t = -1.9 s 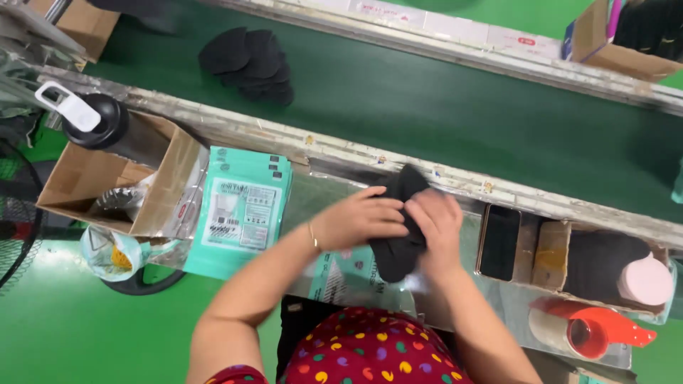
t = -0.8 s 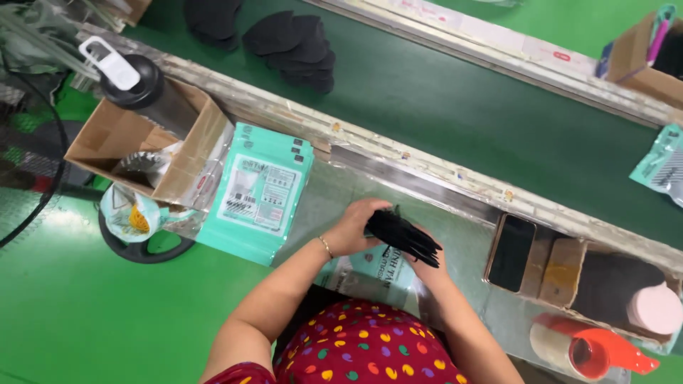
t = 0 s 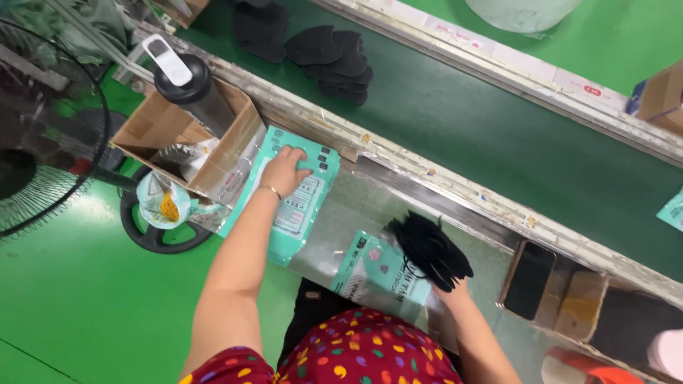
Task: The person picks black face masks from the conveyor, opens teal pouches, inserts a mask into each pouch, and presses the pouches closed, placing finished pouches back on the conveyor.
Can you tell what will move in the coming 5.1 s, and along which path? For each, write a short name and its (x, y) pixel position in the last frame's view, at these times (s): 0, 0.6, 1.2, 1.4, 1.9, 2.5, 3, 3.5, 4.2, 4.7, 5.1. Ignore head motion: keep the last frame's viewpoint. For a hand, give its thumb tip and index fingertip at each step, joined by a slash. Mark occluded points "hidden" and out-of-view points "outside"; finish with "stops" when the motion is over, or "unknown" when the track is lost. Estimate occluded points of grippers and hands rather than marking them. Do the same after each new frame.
stack of black face masks: (432, 251) (425, 243) (427, 241) (415, 245) (387, 251) (392, 264) (589, 220) hidden hidden hidden hidden
teal plastic pouch: (288, 197) (334, 198) (383, 238) (384, 246) (389, 241) (404, 257) (601, 212) hidden hidden hidden outside
stack of black face masks: (332, 63) (332, 63) (332, 63) (332, 63) (332, 63) (332, 63) (332, 63) (339, 55) (433, 233) (406, 254) (423, 249)
left hand: (309, 174)/(303, 160) (368, 213)/(376, 209) (398, 217)/(394, 215) (400, 225)/(398, 227) (403, 216)/(400, 218) (409, 246)/(409, 240) (379, 190)/(378, 172) (365, 105)/(344, 41) (412, 245)/(428, 228) (383, 241)/(393, 215) (321, 161)/(323, 151)
right hand: (429, 270)/(425, 255) (410, 263)/(417, 241) (405, 263)/(406, 255) (406, 267)/(406, 249) (408, 270)/(404, 256) (414, 259)/(414, 251) (598, 259)/(603, 253) (437, 260)/(440, 249) (430, 255)/(440, 228) (408, 269)/(413, 245) (420, 267)/(418, 253)

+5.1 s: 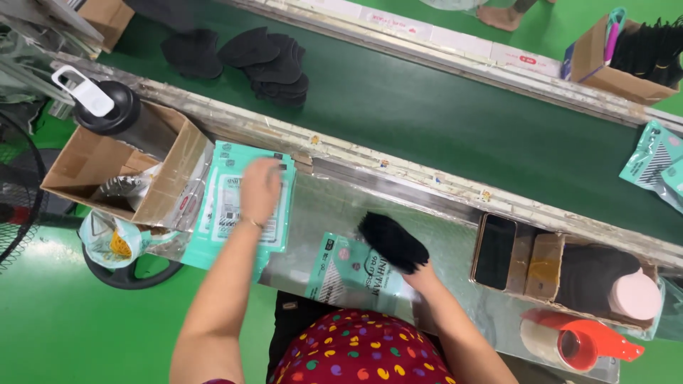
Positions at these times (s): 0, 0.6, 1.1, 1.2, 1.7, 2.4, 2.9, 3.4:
stack of black face masks: (394, 242) (395, 245) (397, 248) (397, 250) (405, 235) (374, 258) (369, 262) (368, 281)
teal plastic pouch: (242, 206) (246, 212) (256, 206) (276, 207) (343, 224) (345, 261) (375, 257) (370, 277)
left hand: (278, 173)/(277, 164) (272, 180)/(255, 163) (269, 175)/(261, 168) (298, 196)/(299, 190) (360, 256)/(370, 251) (375, 237)/(375, 242) (377, 246)/(374, 236) (375, 255)/(373, 251)
right hand: (395, 260)/(391, 246) (396, 260)/(396, 242) (398, 258)/(400, 240) (380, 271)/(377, 250) (379, 256)/(376, 240) (374, 273)/(368, 268) (386, 259)/(390, 243) (384, 262)/(390, 258)

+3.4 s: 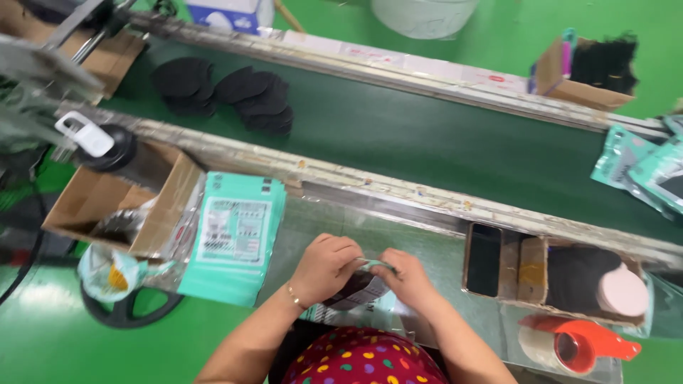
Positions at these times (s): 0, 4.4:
left hand: (361, 263)/(358, 259) (353, 249)/(348, 228)

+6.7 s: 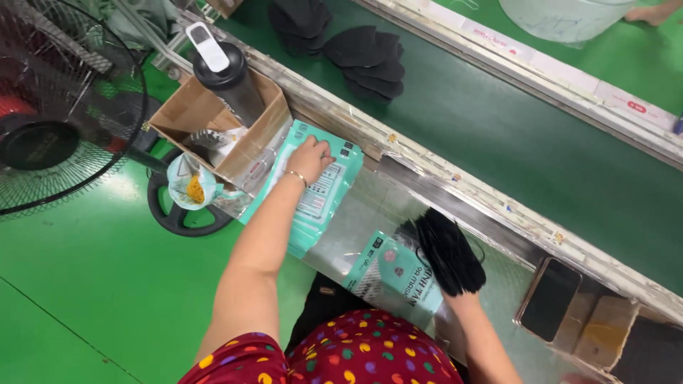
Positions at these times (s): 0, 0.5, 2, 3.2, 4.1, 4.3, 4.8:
stack of black face masks: (449, 252) (442, 259) (477, 225) (465, 252) (431, 250) (418, 280) (437, 268)
teal plastic pouch: (307, 187) (308, 189) (435, 228) (449, 253) (452, 243) (457, 274) (479, 261)
left hand: (334, 162)/(328, 155) (333, 159)/(325, 155) (409, 257)/(414, 254) (431, 228)/(431, 219) (436, 230)/(434, 224) (442, 257)/(441, 250) (444, 251)/(440, 244)
right hand: (436, 266)/(429, 247) (433, 270)/(437, 255) (451, 238)/(453, 230) (426, 282)/(429, 259) (440, 281)/(436, 267) (442, 272)/(454, 252) (448, 269)/(457, 267)

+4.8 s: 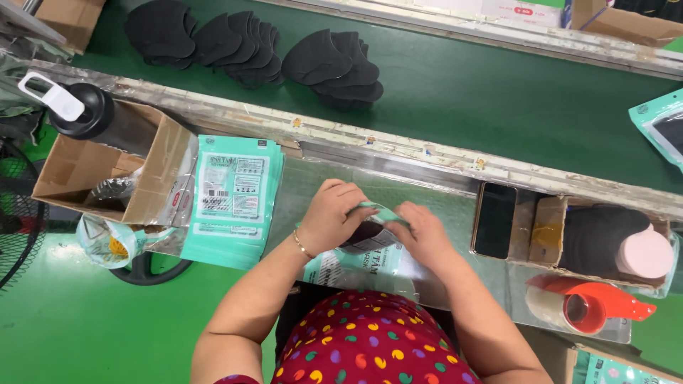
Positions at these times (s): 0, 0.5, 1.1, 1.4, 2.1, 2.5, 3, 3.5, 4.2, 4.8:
stack of black face masks: (366, 233) outside stops
teal plastic pouch: (368, 226) (650, 121) stops
stack of black face masks: (333, 68) (329, 66) (383, 201) (375, 212) (395, 213) (385, 209) (402, 191) (397, 206) (345, 249) (360, 256)
teal plastic pouch: (233, 199) (233, 199) (233, 199) (233, 199) (230, 200) (229, 197) (321, 190) (320, 206) (341, 244) (363, 253)
left hand: (373, 212)/(366, 206) (359, 98)/(336, 51) (368, 219)/(370, 178) (360, 230)/(355, 177) (250, 156)/(241, 151) (248, 154)/(241, 150) (339, 224)/(348, 219) (359, 216)/(357, 202) (376, 221)/(375, 219) (374, 227)/(371, 223)
right hand: (390, 223)/(397, 218) (604, 199)/(596, 192) (388, 221)/(405, 176) (375, 225)/(387, 192) (391, 225)/(390, 205) (393, 227)/(391, 208) (385, 205)/(386, 194) (371, 225)/(371, 208) (365, 243)/(361, 237) (377, 229)/(376, 221)

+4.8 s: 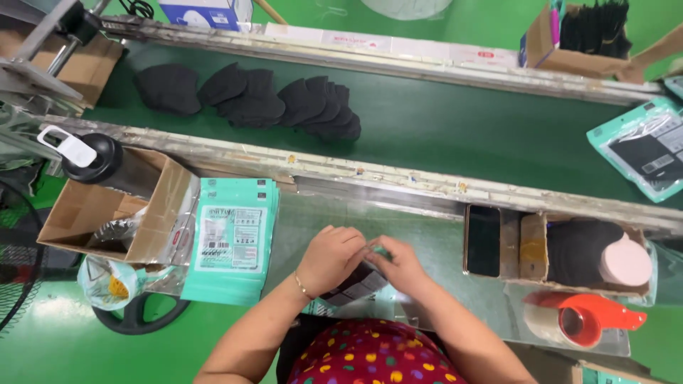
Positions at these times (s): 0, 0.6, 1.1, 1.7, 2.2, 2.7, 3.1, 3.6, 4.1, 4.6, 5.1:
stack of black face masks: (352, 282) (378, 233) (613, 159) stops
teal plastic pouch: (354, 275) (386, 230) (591, 155) stops
stack of black face masks: (319, 107) (319, 107) (308, 105) (367, 232) (374, 270) (383, 246) (381, 247) (388, 222) (362, 253) (338, 275) (359, 278)
teal plastic pouch: (231, 239) (231, 239) (231, 239) (231, 239) (231, 239) (225, 240) (225, 240) (307, 221) (320, 262) (334, 256) (364, 271)
left hand: (365, 253)/(361, 250) (352, 208)/(350, 198) (323, 132)/(316, 106) (363, 262)/(353, 209) (319, 239)/(329, 225) (245, 207)/(233, 193) (247, 208)/(237, 205) (329, 253)/(336, 246) (342, 231)/(341, 229) (361, 235)/(357, 233) (372, 250)/(367, 247)
right hand: (368, 257)/(367, 250) (436, 236)/(435, 234) (465, 226)/(461, 218) (370, 262)/(394, 217) (381, 259)/(379, 239) (384, 263)/(378, 249) (387, 265)/(379, 247) (372, 241)/(373, 226) (364, 270)/(359, 251) (362, 275)/(357, 266) (373, 256)/(370, 247)

